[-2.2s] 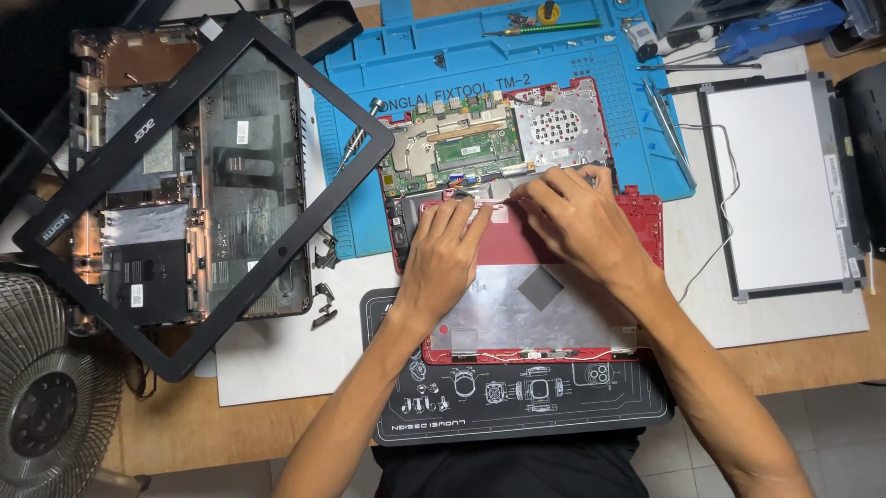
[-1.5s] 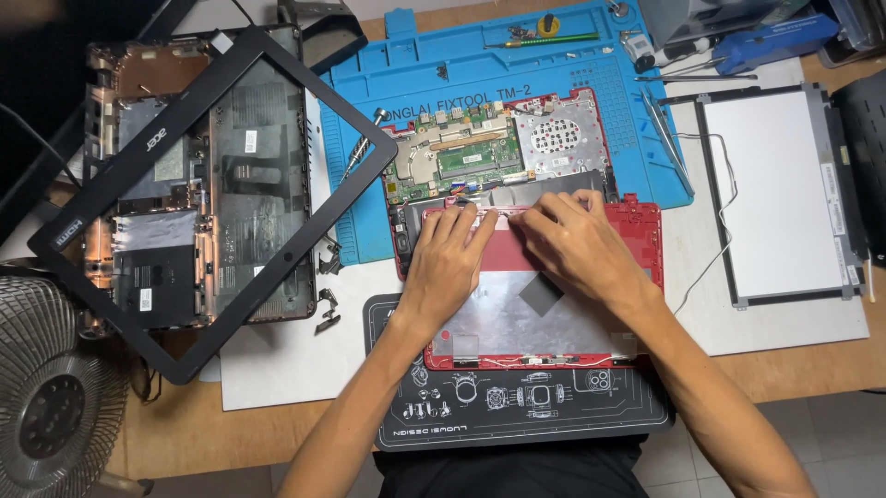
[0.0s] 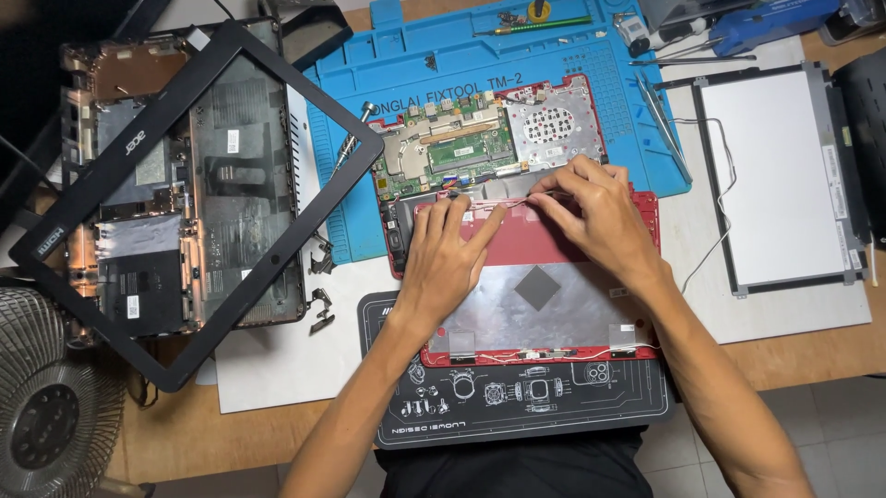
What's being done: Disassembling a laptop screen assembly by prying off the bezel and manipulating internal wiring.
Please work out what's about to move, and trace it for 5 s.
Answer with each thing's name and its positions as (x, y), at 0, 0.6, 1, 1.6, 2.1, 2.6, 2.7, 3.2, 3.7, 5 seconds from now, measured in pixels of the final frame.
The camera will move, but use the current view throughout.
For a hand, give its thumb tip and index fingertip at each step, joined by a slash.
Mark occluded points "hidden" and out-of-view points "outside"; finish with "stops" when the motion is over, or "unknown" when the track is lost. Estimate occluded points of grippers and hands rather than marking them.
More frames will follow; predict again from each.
left hand: (483, 239)/(499, 210) (481, 233)/(508, 210) (480, 233)/(511, 209) (483, 234)/(510, 213) (484, 235)/(512, 212) (485, 238)/(513, 211) (493, 239)/(515, 213) (521, 244)/(538, 204) (521, 244)/(537, 208) (542, 368)/(546, 366)
right hand: (533, 200)/(537, 194) (543, 207)/(544, 202) (542, 215)/(543, 209) (542, 198)/(544, 194) (538, 201)/(542, 195) (555, 211)/(554, 202) (563, 212)/(561, 201) (560, 211)/(557, 202) (569, 213)/(577, 206) (550, 199)/(577, 219)

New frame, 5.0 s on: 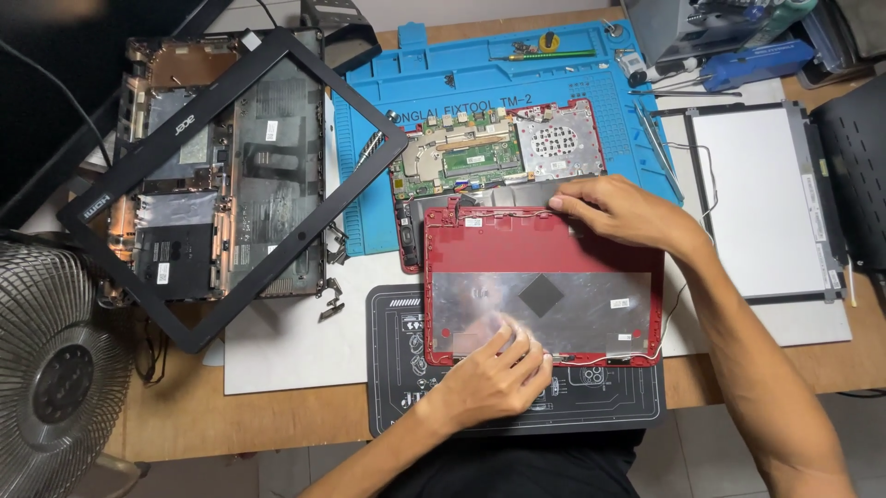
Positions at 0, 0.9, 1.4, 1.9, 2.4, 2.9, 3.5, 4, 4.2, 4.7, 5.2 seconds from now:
red laptop lid with foil lining: (543, 286) (581, 189) (564, 193) (527, 179) (519, 174) stops
thin white antenna wire: (682, 290) (682, 290) (682, 290) (682, 290) (682, 290) (682, 290) (594, 321) (603, 306) (605, 305) (602, 309) (599, 311)
left hand: (540, 358)/(544, 358) (448, 236)/(458, 207) (470, 222)/(481, 212) (455, 227)/(446, 216) (452, 229)/(448, 216) (434, 233)/(448, 218) (434, 236)/(451, 215) (428, 236)/(449, 213) stops
right hand: (553, 202)/(578, 223) (669, 198)/(656, 181) (639, 208)/(631, 196) (597, 181)/(593, 163) (583, 172)/(594, 149) (515, 268)/(511, 253) (491, 294)/(482, 284) (476, 281)/(479, 267) (468, 250)/(475, 240) (462, 237)/(468, 238) (454, 234)/(468, 236)

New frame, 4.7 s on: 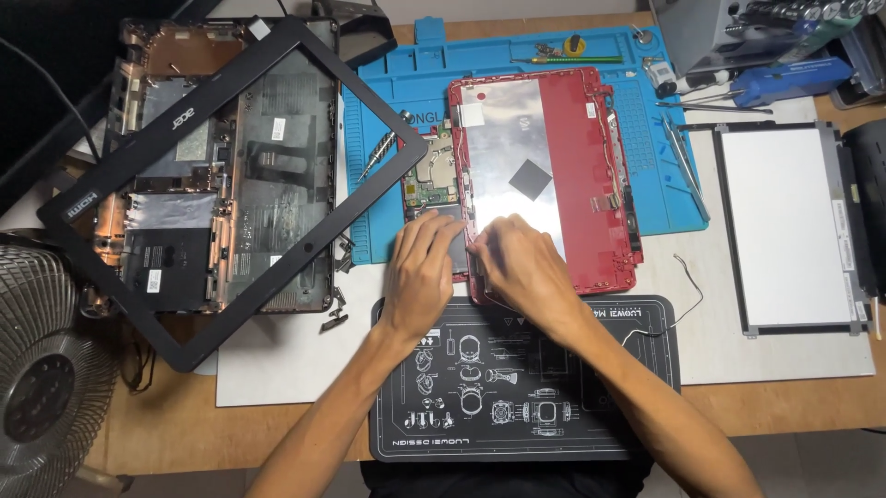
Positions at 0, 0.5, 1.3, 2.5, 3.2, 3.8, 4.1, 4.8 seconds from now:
thin white antenna wire: (626, 338) (619, 357) (610, 315) (621, 315) (630, 321) (630, 324) (627, 322) (623, 320)
right hand: (477, 251)/(483, 252) (471, 249)/(485, 251) (475, 248)/(463, 232) (481, 247)/(478, 237) (490, 248)/(484, 239) (490, 244)/(488, 244) (493, 241)/(490, 239) (488, 240)/(486, 235)

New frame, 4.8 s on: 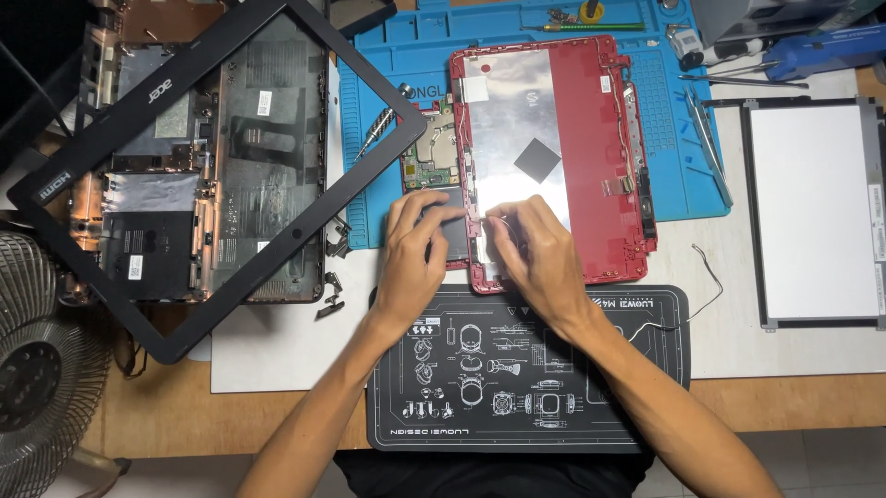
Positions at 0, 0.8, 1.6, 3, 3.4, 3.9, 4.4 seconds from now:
left hand: (433, 230)/(465, 214) (442, 232)/(471, 223) (451, 237)/(478, 227) (447, 236)/(476, 226) (446, 236)/(476, 228) (450, 235)/(479, 230) (447, 234)/(478, 237)
right hand: (490, 225)/(488, 219) (488, 232)/(485, 226) (500, 240)/(497, 231) (505, 236)/(504, 230) (505, 238)/(503, 232) (491, 254)/(488, 246) (491, 250)/(485, 246)

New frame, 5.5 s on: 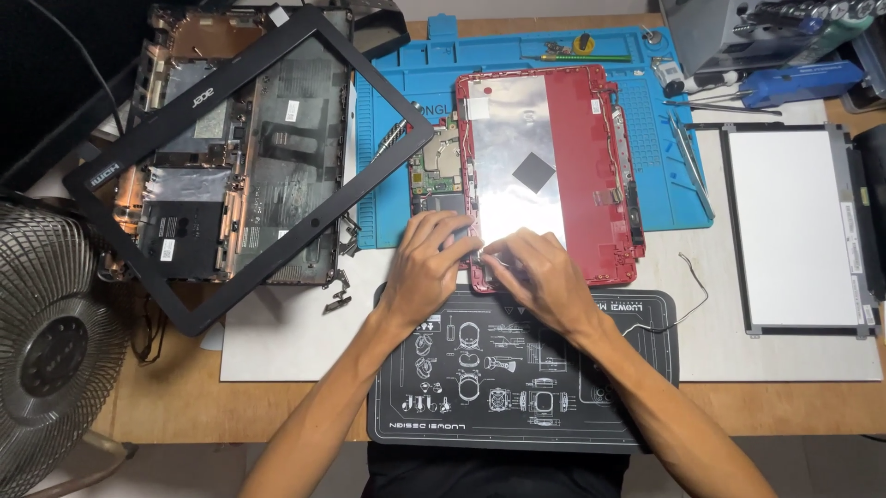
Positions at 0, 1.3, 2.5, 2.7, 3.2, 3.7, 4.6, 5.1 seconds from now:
thin white antenna wire: (629, 329) (614, 338) (614, 325) (615, 327) (612, 324) (610, 322) (613, 313) (615, 310)
left hand: (457, 243)/(479, 249) (457, 249)/(474, 268) (449, 276)/(484, 271) (455, 285)/(486, 270) (475, 296)/(486, 272) (476, 294)/(487, 271) (477, 289)/(482, 272) (477, 290)/(479, 279)
right hand: (491, 262)/(485, 253) (497, 293)/(489, 285) (504, 296)/(484, 288) (504, 297)/(485, 284) (496, 290)/(494, 290) (492, 290)/(489, 290) (513, 301)/(491, 294) (513, 290)/(494, 280)

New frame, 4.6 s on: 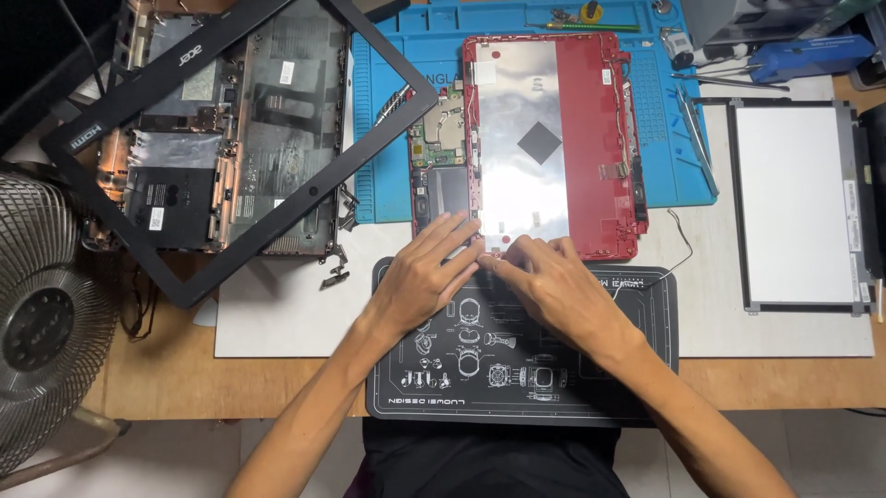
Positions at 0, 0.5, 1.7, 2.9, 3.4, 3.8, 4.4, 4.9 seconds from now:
thin white antenna wire: (617, 289) (619, 286) (618, 281) (624, 282) (632, 279) (637, 276) stops
left hand: (479, 265)/(484, 247) (480, 265)/(482, 254) (476, 268)/(490, 260) (484, 270)/(488, 245) (488, 273)/(489, 247) (490, 269)/(493, 250) (491, 269)/(499, 262) (489, 268)/(500, 260)
right hand: (515, 277)/(493, 270) (516, 266)/(496, 256) (512, 267)/(508, 261) (518, 267)/(509, 264) (521, 262)/(516, 259) (525, 256)/(523, 250) (528, 263)/(528, 259) (519, 262)/(525, 259)

